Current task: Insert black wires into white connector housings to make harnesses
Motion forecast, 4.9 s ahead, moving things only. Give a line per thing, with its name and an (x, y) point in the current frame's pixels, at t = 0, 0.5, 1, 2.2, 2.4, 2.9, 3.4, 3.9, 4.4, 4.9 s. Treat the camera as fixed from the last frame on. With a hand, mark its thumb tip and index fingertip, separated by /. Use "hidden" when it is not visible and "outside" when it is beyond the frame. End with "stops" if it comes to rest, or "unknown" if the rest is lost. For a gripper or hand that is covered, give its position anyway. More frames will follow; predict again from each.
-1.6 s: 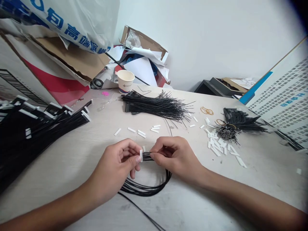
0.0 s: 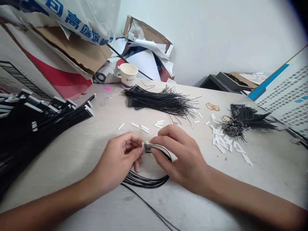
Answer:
black wire harness with white connector: (152, 183) (152, 170) (151, 172) (149, 183) (147, 182) (149, 184) (150, 183) (156, 184) (156, 187) (156, 191)
left hand: (145, 147)/(144, 148) (143, 147)/(142, 147) (143, 149)/(142, 148) (143, 149)/(142, 147) (143, 148)/(143, 148) (143, 149)/(142, 147) (144, 147)/(142, 147) (146, 149)/(146, 149) (146, 152)/(147, 152) (146, 155)/(147, 159)
right hand: (156, 149)/(152, 152) (148, 199)/(151, 206) (144, 202)/(141, 203) (158, 205)/(157, 203) (147, 207)/(152, 212) (199, 220)/outside (220, 143)/(218, 143) (154, 148)/(152, 152) (151, 151)/(150, 152) (145, 156)/(152, 158)

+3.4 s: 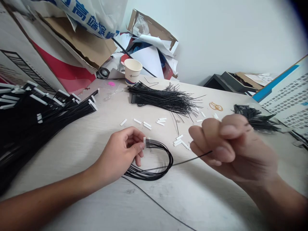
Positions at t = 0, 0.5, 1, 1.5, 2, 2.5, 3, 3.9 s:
black wire harness with white connector: (153, 175) (157, 178) (157, 180) (158, 184) (156, 178) (143, 173) (153, 177) (156, 184)
left hand: (147, 142)/(145, 142) (148, 144)/(148, 144) (148, 147)/(149, 147) (148, 150)/(149, 153) (148, 144)/(148, 144) (144, 140)/(142, 141) (145, 144)/(144, 144) (148, 151)/(149, 151)
right hand: (227, 137)/(225, 137) (157, 144)/(154, 147) (154, 146)/(153, 147) (148, 150)/(154, 152) (154, 142)/(152, 138) (160, 197)/(146, 196) (235, 154)/(223, 149) (154, 147)/(155, 151)

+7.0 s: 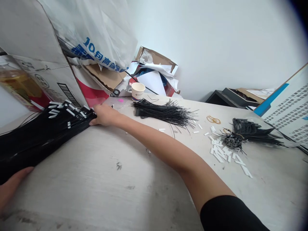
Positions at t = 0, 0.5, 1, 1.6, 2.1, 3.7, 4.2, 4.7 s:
black wire harness with white connector: (55, 145) (67, 143) (55, 166) hidden hidden hidden hidden hidden
black wire bundle with black connector: hidden hidden (161, 112) (209, 77) (191, 82) (258, 68) stops
right hand: (89, 123)/(94, 115) (97, 132)/(100, 115) (136, 111)/(138, 108) (230, 30)/(230, 39) (202, 39)/(203, 49) (291, 1)/(291, 20) unknown

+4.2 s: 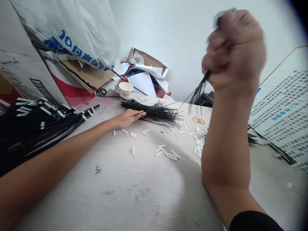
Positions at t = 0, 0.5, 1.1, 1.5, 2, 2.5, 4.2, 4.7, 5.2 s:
black wire bundle with black connector: (226, 72) (223, 72) (183, 79) (179, 80) (181, 80) (183, 80) hidden hidden (159, 195)
white paper cup: (126, 91) (126, 91) (126, 91) (126, 91) (128, 89) (153, 88) stops
left hand: (144, 114)/(147, 113) (135, 120)/(147, 113) (138, 114)/(141, 109) (133, 101)/(134, 93) (132, 93)/(131, 72) (155, 92)/(154, 71) unknown

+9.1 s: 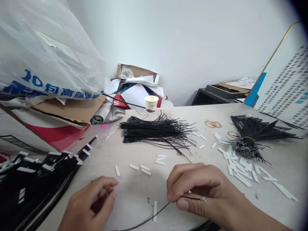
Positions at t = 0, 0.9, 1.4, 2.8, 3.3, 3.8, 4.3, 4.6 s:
black wire bundle with black connector: (200, 228) outside outside outside outside outside outside outside
white connector housing: (117, 171) (109, 189) (105, 201) (121, 210) (123, 209) (124, 218) (123, 210) (124, 216)
left hand: (119, 189)/(118, 189) (103, 192)/(114, 187) (92, 212)/(108, 204) (130, 216)/(128, 204) (128, 208)/(130, 198) (126, 215)/(127, 205) (124, 209)/(123, 208) (128, 215)/(124, 217)
right hand: (172, 204)/(169, 208) outside outside (136, 222)/(140, 229) (146, 215)/(148, 223) (144, 212)/(147, 218) outside outside

